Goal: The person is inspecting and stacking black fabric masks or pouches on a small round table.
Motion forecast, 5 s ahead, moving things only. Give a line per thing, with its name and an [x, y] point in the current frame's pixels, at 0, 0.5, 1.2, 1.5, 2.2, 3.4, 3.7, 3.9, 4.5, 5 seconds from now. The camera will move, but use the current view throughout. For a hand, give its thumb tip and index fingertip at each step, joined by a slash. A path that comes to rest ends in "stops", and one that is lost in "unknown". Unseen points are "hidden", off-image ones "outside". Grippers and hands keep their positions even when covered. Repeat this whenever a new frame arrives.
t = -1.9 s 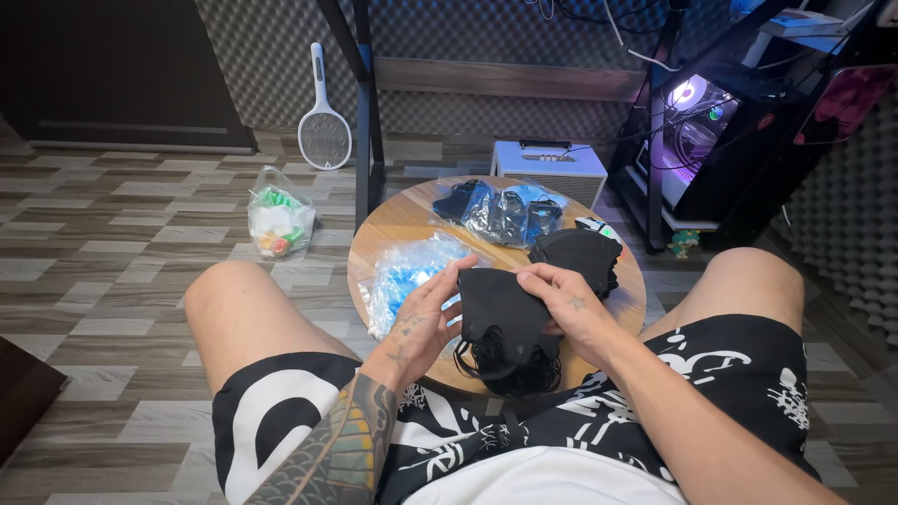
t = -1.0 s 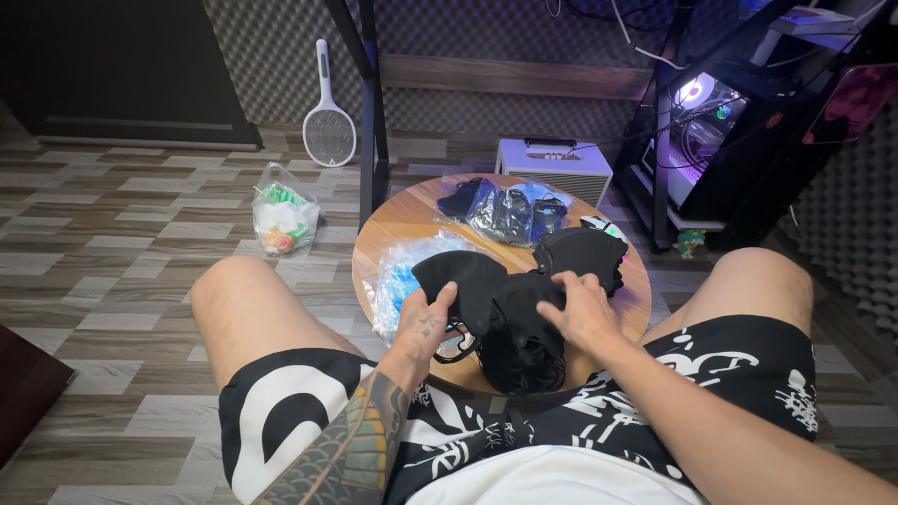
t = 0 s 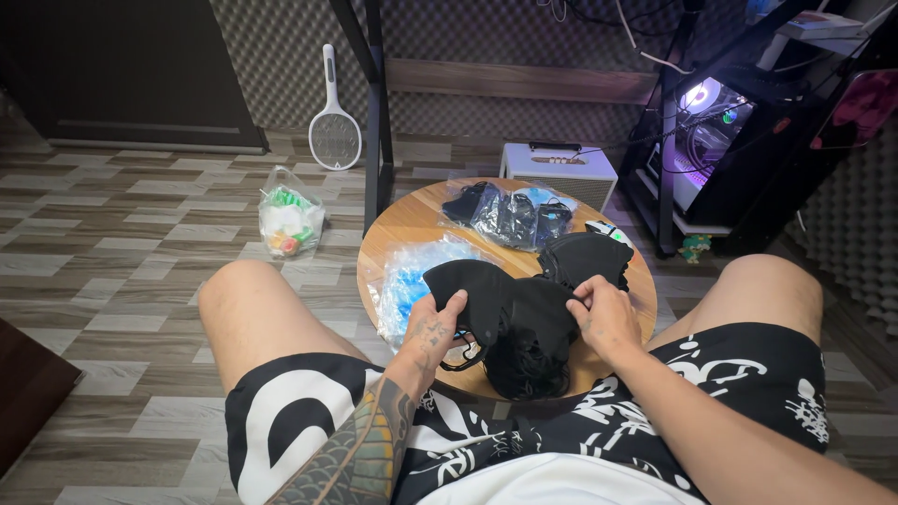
stack of black fabric masks: [470, 292] [460, 291] [491, 297] [503, 300] [513, 304] [478, 295] [479, 297] [478, 298] [460, 290] [494, 299]
black fabric mask: [542, 309] [571, 254] [508, 297] hidden hidden hidden hidden hidden hidden hidden
black fabric mask: hidden hidden hidden hidden hidden [539, 310] [539, 310] [540, 310] [556, 291] [512, 301]
left hand: [463, 290]/[466, 301] [449, 290]/[453, 304] [503, 285]/[503, 313] [491, 265]/[498, 301] [465, 265]/[481, 258] [469, 286]/[470, 295] [468, 288]/[469, 294] [470, 289]/[470, 295] [449, 281]/[449, 288] [498, 278]/[501, 283]
right hand: [570, 306]/[579, 299] [609, 253]/[609, 250] [528, 282]/[536, 268] [528, 282]/[533, 271] [540, 274]/[528, 272] [548, 323]/[566, 289] [554, 324]/[571, 293] [560, 317]/[574, 296] [583, 264]/[582, 253] [532, 282]/[534, 271]

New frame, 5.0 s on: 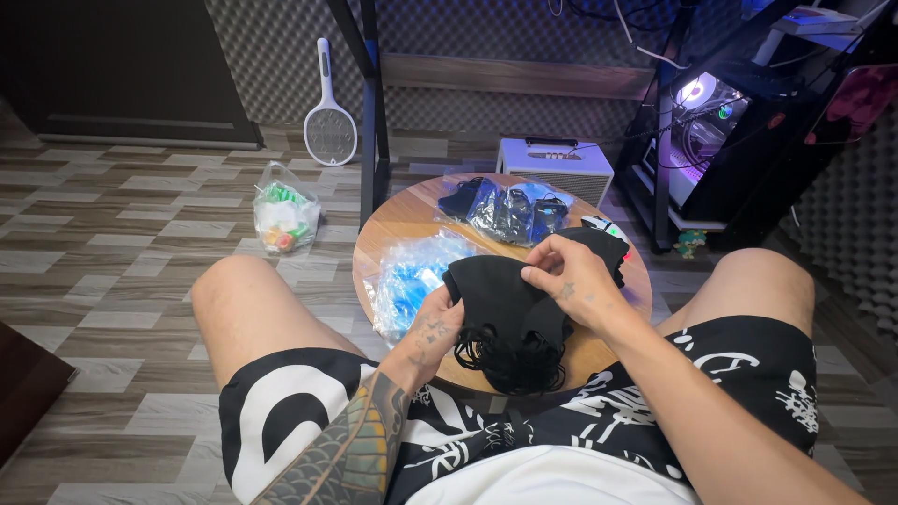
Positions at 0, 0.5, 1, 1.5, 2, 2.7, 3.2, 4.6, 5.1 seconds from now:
stack of black fabric masks: [487, 295] [502, 299] [500, 296] [503, 298] [499, 298] [470, 286] [473, 286] [471, 281] [492, 294]
black fabric mask: hidden hidden hidden hidden hidden [536, 305] [536, 305] [499, 302] [499, 296]
left hand: [491, 273]/[494, 279] [451, 228]/[486, 268] [450, 245]/[472, 245] [458, 255]/[477, 253] [502, 284]/[503, 299] [469, 276]/[468, 284] [470, 279]/[468, 287] [484, 279]/[485, 285] [496, 280]/[500, 289]
right hand: [526, 277]/[527, 266] [529, 282]/[532, 264] [525, 267]/[512, 261] [526, 274]/[512, 270] [515, 264]/[503, 261] [546, 324]/[564, 293] [553, 323]/[574, 294] [529, 282]/[529, 274] [527, 277]/[536, 271]

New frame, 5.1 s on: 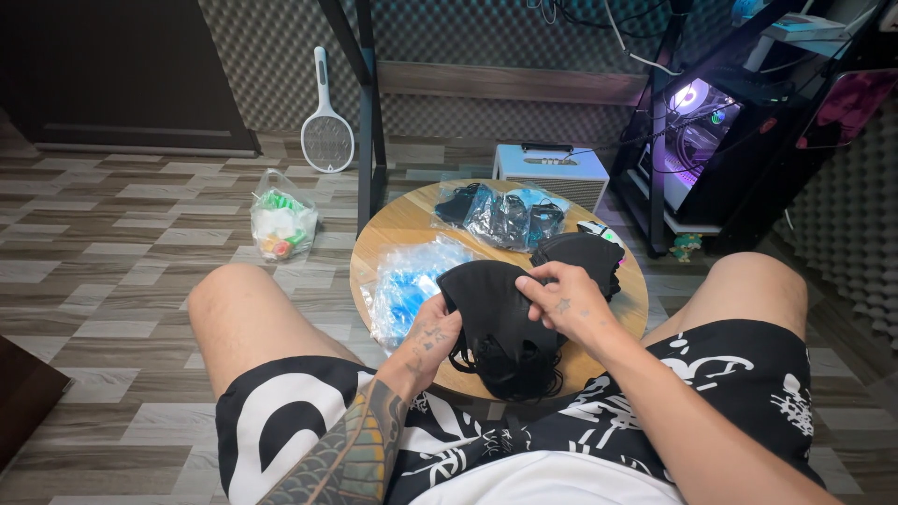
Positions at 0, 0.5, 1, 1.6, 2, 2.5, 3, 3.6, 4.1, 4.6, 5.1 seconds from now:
stack of black fabric masks: [488, 300] [492, 301] [506, 307] [500, 302] [467, 291] [465, 293] [452, 290] [474, 291] [499, 296] [500, 303] [505, 304]
black fabric mask: hidden hidden hidden hidden [528, 308] [528, 308] [544, 294] [492, 295] hidden hidden hidden
left hand: [491, 286]/[496, 294] [486, 271]/[492, 293] [464, 266]/[474, 258] [503, 290]/[503, 295] [466, 282]/[462, 290] [465, 283]/[461, 291] [452, 281]/[444, 289] [484, 280]/[487, 292] [458, 266]/[481, 290] [488, 282]/[490, 296] [462, 266]/[475, 264]
right hand: [522, 283]/[531, 277] [518, 283]/[524, 289] [530, 281]/[519, 285] [515, 261]/[509, 265] [539, 308]/[549, 292] [547, 326]/[564, 298] [584, 278]/[588, 275] [521, 277]/[526, 273] [526, 273]/[529, 269] [516, 269]/[508, 272] [527, 278]/[513, 283]

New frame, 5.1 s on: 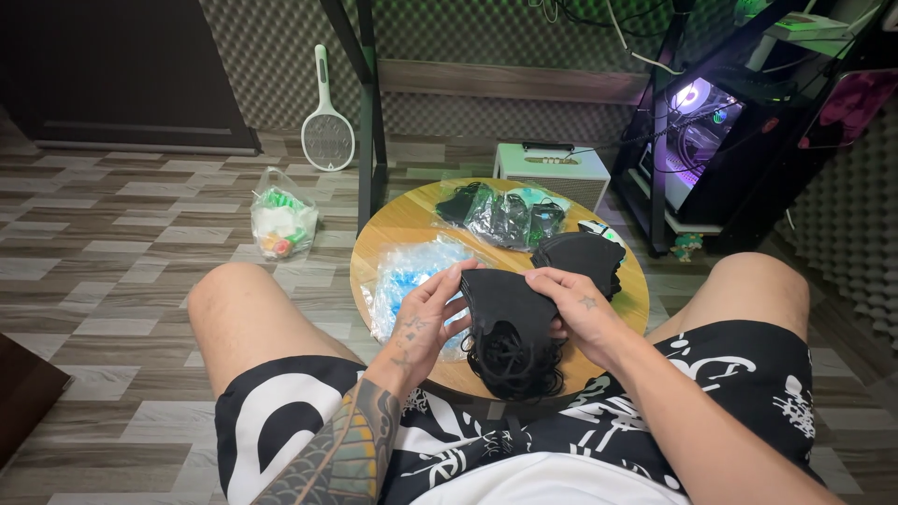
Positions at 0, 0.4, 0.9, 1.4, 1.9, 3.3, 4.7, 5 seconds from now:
stack of black fabric masks: [505, 306] [504, 303] [476, 287] [471, 289] [471, 291] [484, 295] [499, 306] [498, 304]
black fabric mask: hidden hidden [531, 312] [531, 312] [535, 310] [499, 298] hidden hidden
left hand: [462, 267]/[476, 265] [502, 289]/[504, 292] [464, 283]/[464, 287] [461, 281]/[461, 286] [461, 284]/[462, 290] [485, 287]/[488, 298] [446, 259]/[470, 255] [498, 289]/[502, 297]
right hand: [528, 279]/[513, 284] [522, 270]/[512, 270] [541, 281]/[542, 281] [541, 326]/[557, 300] [550, 325]/[571, 296] [531, 287]/[533, 278] [522, 273]/[510, 277] [515, 265]/[508, 268]

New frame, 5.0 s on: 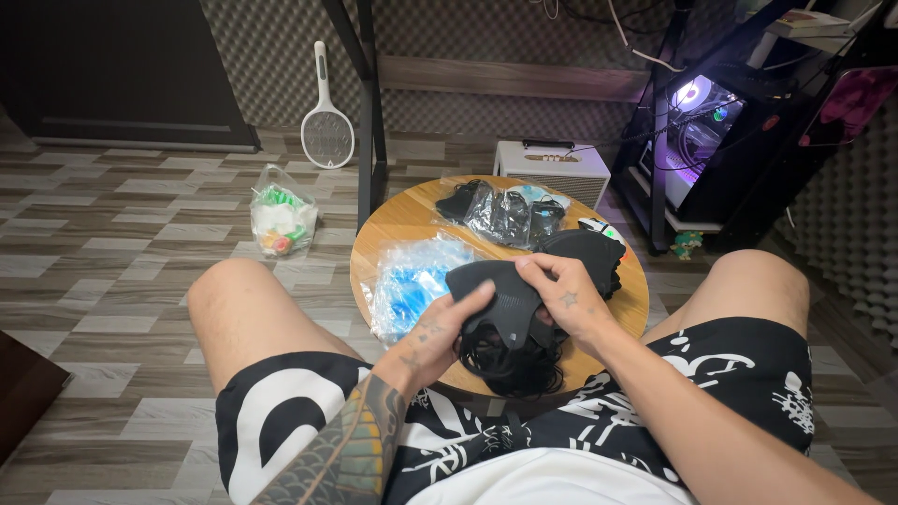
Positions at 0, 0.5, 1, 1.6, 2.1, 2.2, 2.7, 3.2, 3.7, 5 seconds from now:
stack of black fabric masks: [498, 300] [443, 280] [457, 287] [451, 287] [467, 284] [474, 286] [497, 296] [501, 300] [524, 273] [578, 275]
black fabric mask: hidden [524, 305] [524, 305] [538, 287] [500, 296] [499, 296] [501, 296] hidden hidden hidden
left hand: [498, 285]/[502, 293] [433, 275]/[428, 285] [445, 281]/[440, 289] [446, 280]/[434, 291] [474, 278]/[470, 285] [477, 279]/[475, 284] [457, 236]/[484, 270] [501, 281]/[492, 284] [497, 273]/[488, 269] [413, 335]/[377, 327]
right hand: [515, 262]/[508, 265] [539, 316]/[547, 301] [554, 315]/[569, 296] [573, 284]/[578, 277] [532, 281]/[532, 272] [529, 281]/[536, 272] [526, 282]/[531, 276] [520, 278]/[519, 272] [536, 264]/[547, 275] [579, 273]/[589, 276]

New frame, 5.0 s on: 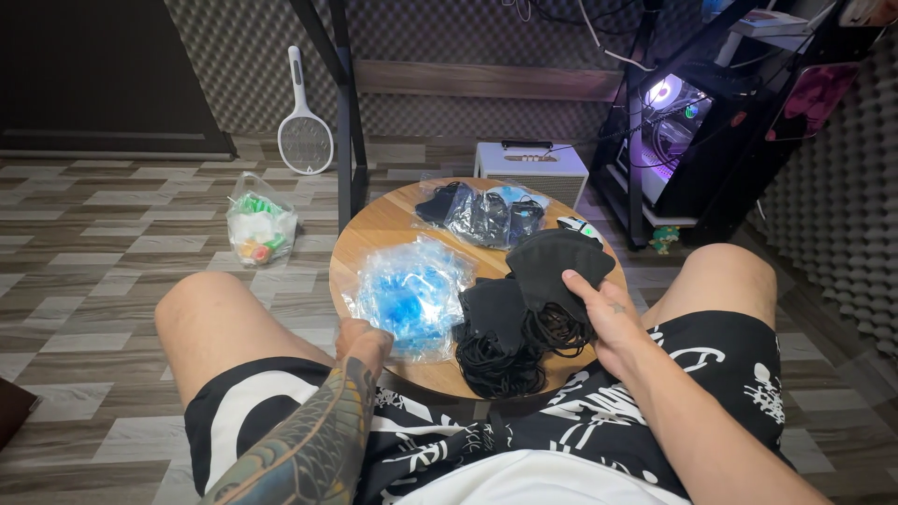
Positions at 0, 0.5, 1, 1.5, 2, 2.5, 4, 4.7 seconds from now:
stack of black fabric masks: [557, 272] [507, 292] [499, 271] [524, 290] [611, 180] [579, 221] [530, 245] [608, 223]
clear plastic bag: [410, 292] [421, 281] [445, 220] [474, 239] [503, 256] [504, 269] [531, 240] [605, 195]
left hand: [397, 338]/[361, 333] [398, 269]/[392, 273] [422, 238]/[423, 240] [441, 221]/[443, 194] [494, 226]/[501, 197] [534, 240]/[552, 185] [521, 231]/[508, 206] [561, 209]/[548, 198]
right hand: [558, 270]/[568, 273] [515, 280]/[518, 286] [507, 267]/[498, 277] [548, 292]/[545, 287] [617, 179]/[611, 161] [571, 226]/[556, 229] [567, 230]/[547, 236] [649, 221]/[650, 203]

